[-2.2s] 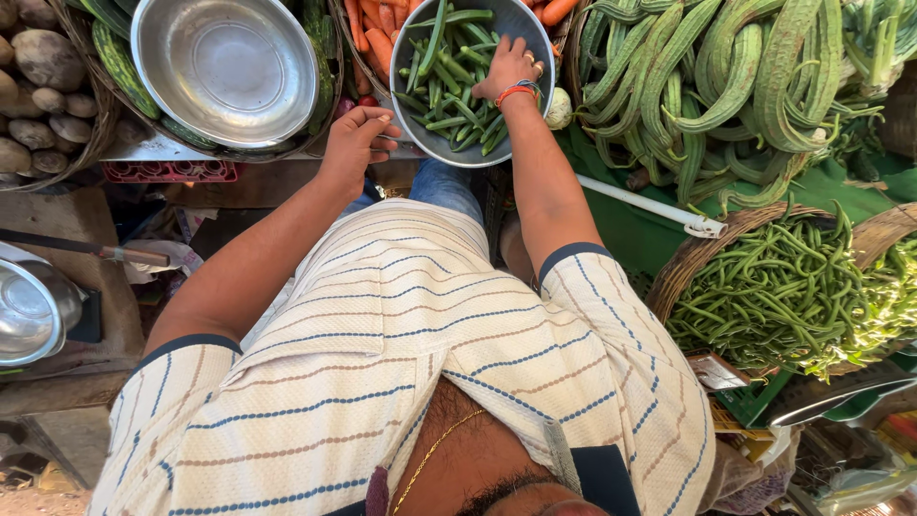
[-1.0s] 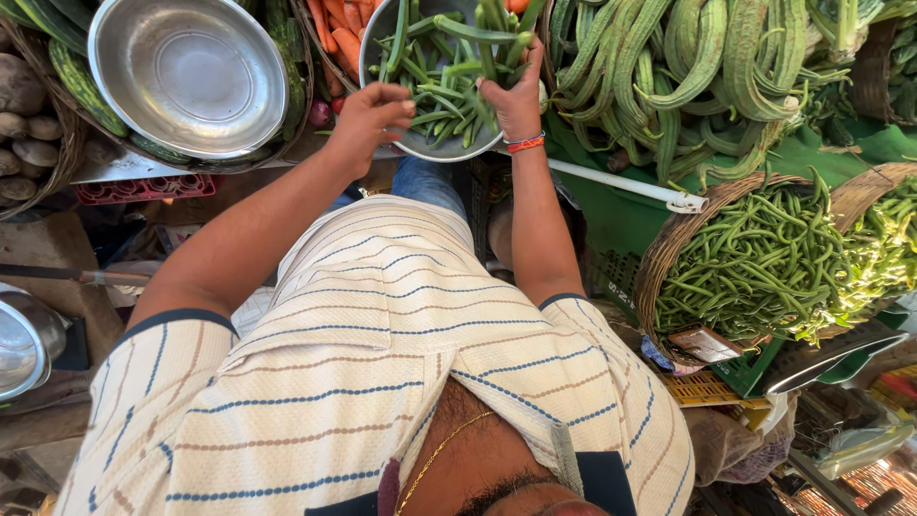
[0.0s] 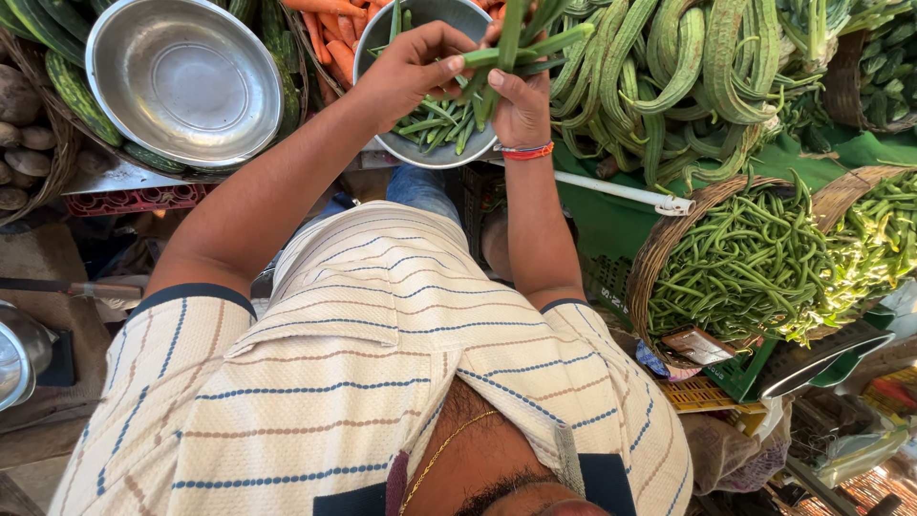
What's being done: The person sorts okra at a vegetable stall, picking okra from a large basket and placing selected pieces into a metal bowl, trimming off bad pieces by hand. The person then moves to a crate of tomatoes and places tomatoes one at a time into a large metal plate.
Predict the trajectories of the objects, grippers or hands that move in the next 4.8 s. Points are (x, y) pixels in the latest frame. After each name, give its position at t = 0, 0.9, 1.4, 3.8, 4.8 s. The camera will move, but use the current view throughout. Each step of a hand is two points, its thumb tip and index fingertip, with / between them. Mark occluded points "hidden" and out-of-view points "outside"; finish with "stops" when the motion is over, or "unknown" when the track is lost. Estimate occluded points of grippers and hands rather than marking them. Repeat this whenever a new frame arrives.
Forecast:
bunch of green okra: (513, 46) (499, 49) (484, 51) hidden hidden
left hand: (463, 61)/(473, 53) (485, 117)/(483, 21) (454, 89)/(450, 19) (303, 126)/(313, 113) (364, 143)/(369, 134)
right hand: (494, 80)/(521, 16) (480, 75)/(518, 4) (511, 43)/(484, 13) outside (397, 38)/outside

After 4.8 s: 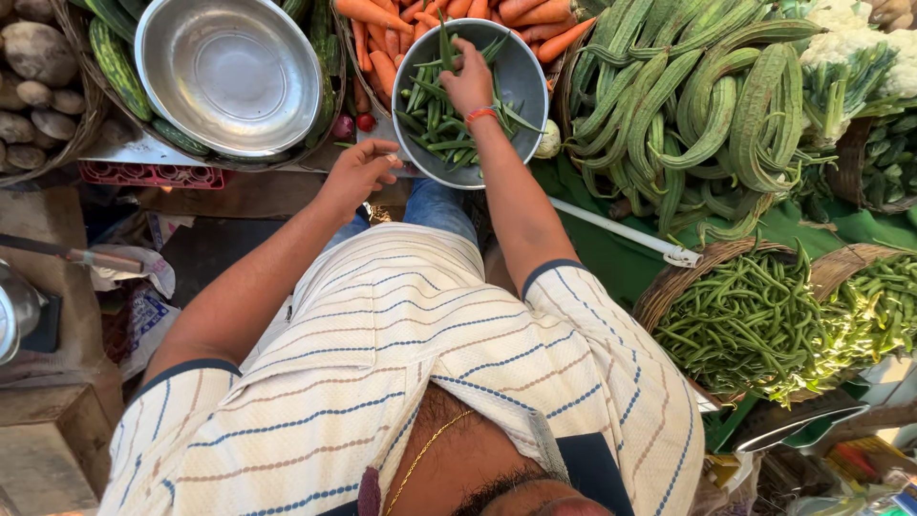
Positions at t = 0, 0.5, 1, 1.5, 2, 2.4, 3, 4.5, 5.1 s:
bunch of green okra: hidden hidden (482, 95) (515, 81) (498, 104) (537, 99) (448, 112) hidden hidden
left hand: (391, 159)/(396, 151) (392, 164)/(398, 155) (406, 167)/(412, 160) (410, 162)/(415, 154) (466, 181)/(457, 186) (417, 189)/(426, 173) (428, 169)/(428, 136) (336, 165)/(344, 155) (380, 158)/(386, 151)
right hand: (439, 65)/(454, 23) (478, 67)/(467, 51) (471, 121)/(489, 76) (493, 98)/(521, 61) (475, 118)/(505, 83) (512, 110)/(531, 82) (433, 137)/(440, 100) outside (472, 98)/(480, 67)

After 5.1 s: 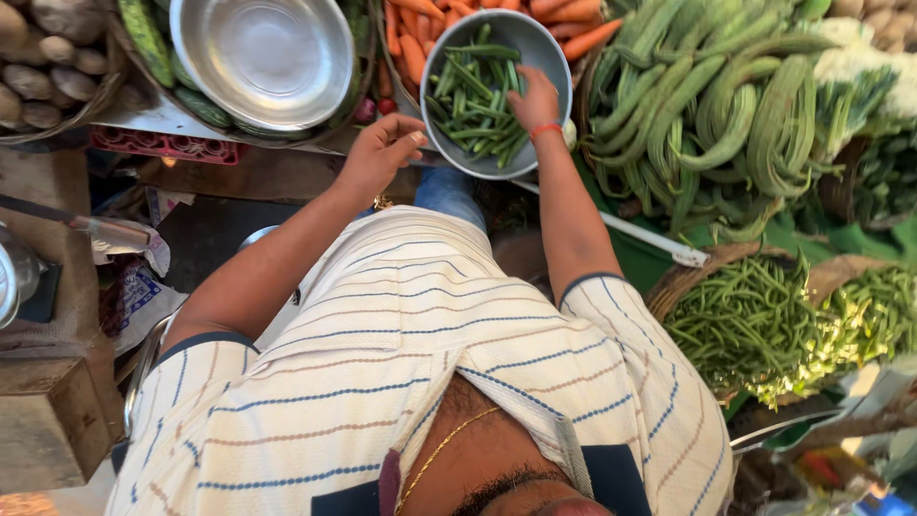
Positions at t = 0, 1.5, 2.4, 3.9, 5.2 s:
bunch of green okra: hidden (472, 73) (474, 79) (560, 107) (535, 114)
left hand: (418, 137)/(423, 131) (426, 152)/(430, 142) (420, 148)/(424, 138) (494, 129)/(506, 109) (479, 134)/(477, 120)
right hand: (504, 88)/(514, 57) (437, 75)/(498, 17) (455, 97)/(484, 40) (578, 124)/(583, 52) (537, 111)/(544, 71)

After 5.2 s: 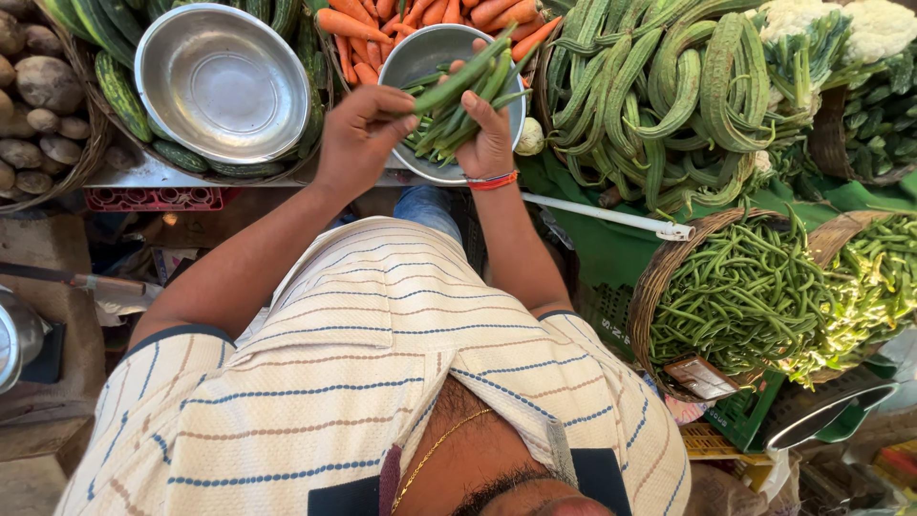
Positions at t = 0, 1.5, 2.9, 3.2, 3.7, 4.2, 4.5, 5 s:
bunch of green okra: hidden hidden hidden hidden (450, 110) (513, 110) stops
left hand: (411, 124)/(406, 109) (326, 174)/(321, 157) (397, 155)/(399, 137) (390, 154)/(390, 134) (386, 160)/(388, 143) (423, 161)/(426, 138) (458, 147)/(462, 122) (458, 138)/(466, 133)
right hand: (469, 95)/(473, 58) outside (439, 140)/(414, 85) (441, 133)/(428, 104) (439, 124)/(454, 79) (512, 100)/(526, 72) (521, 110)/(525, 77) (530, 100)/(524, 64)

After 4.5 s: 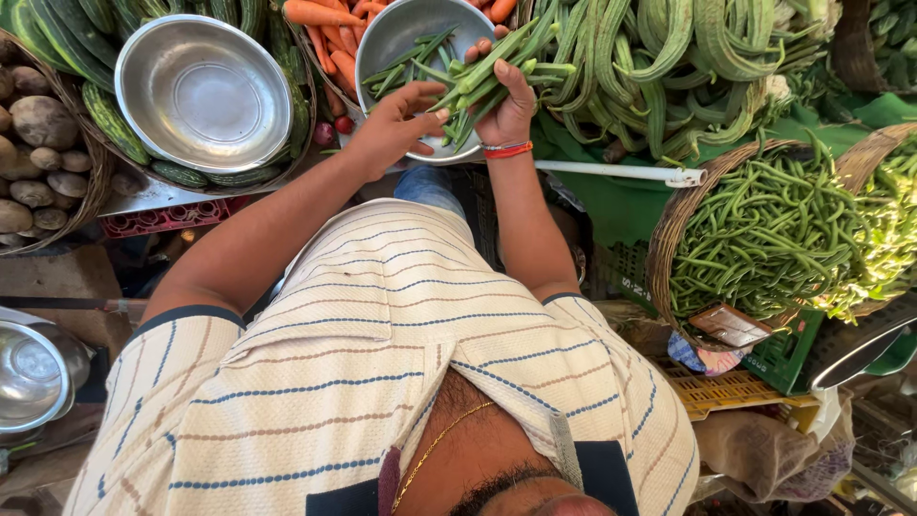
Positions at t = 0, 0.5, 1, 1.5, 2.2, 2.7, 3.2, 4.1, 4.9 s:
bunch of green okra: (496, 72) (488, 69) (476, 71) (499, 50) (451, 67) (447, 62) (416, 41) hidden hidden
left hand: (442, 116)/(443, 90) (440, 107)/(448, 101) (441, 90)/(442, 68) (415, 92)/(417, 81) (401, 94)/(398, 82) (406, 110)/(405, 91) (422, 120)/(404, 54) (331, 149)/(336, 141) (386, 138)/(390, 131)
right hand: (502, 67)/(501, 31) (508, 55)/(498, 16) (494, 62)/(479, 16) (520, 34)/outside (449, 70)/(458, 29) (434, 71)/(447, 18) (405, 58)/outside outside (447, 96)/(453, 57)

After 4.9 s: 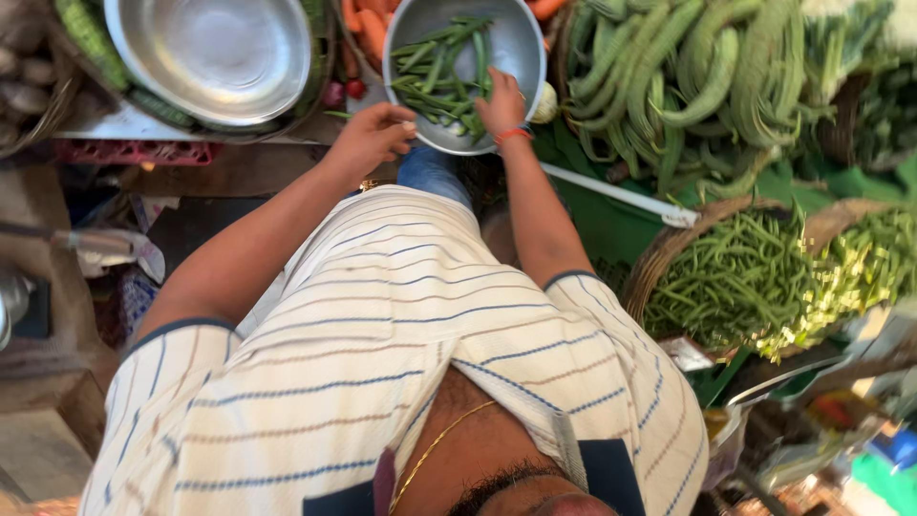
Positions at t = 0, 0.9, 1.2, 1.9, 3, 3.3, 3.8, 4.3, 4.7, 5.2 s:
bunch of green okra: hidden (482, 41) (465, 27) (451, 52) (493, 80) (459, 73) (418, 25) hidden hidden hidden
left hand: (408, 128)/(412, 119) (401, 128)/(403, 121) (398, 125)/(399, 118) (398, 126)/(400, 119) (403, 125)/(405, 117) (429, 123)/(415, 69) (407, 133)/(403, 108) (383, 127)/(383, 116) (393, 128)/(393, 119) (404, 130)/(406, 121)
right hand: (472, 92)/(486, 53) (498, 53)/(484, 35) (476, 20)/(464, 7) (461, 49)/(444, 30) (482, 91)/(481, 61) (461, 90)/(448, 64) (399, 26)/outside outside (461, 90)/(467, 55) (442, 121)/(443, 68)

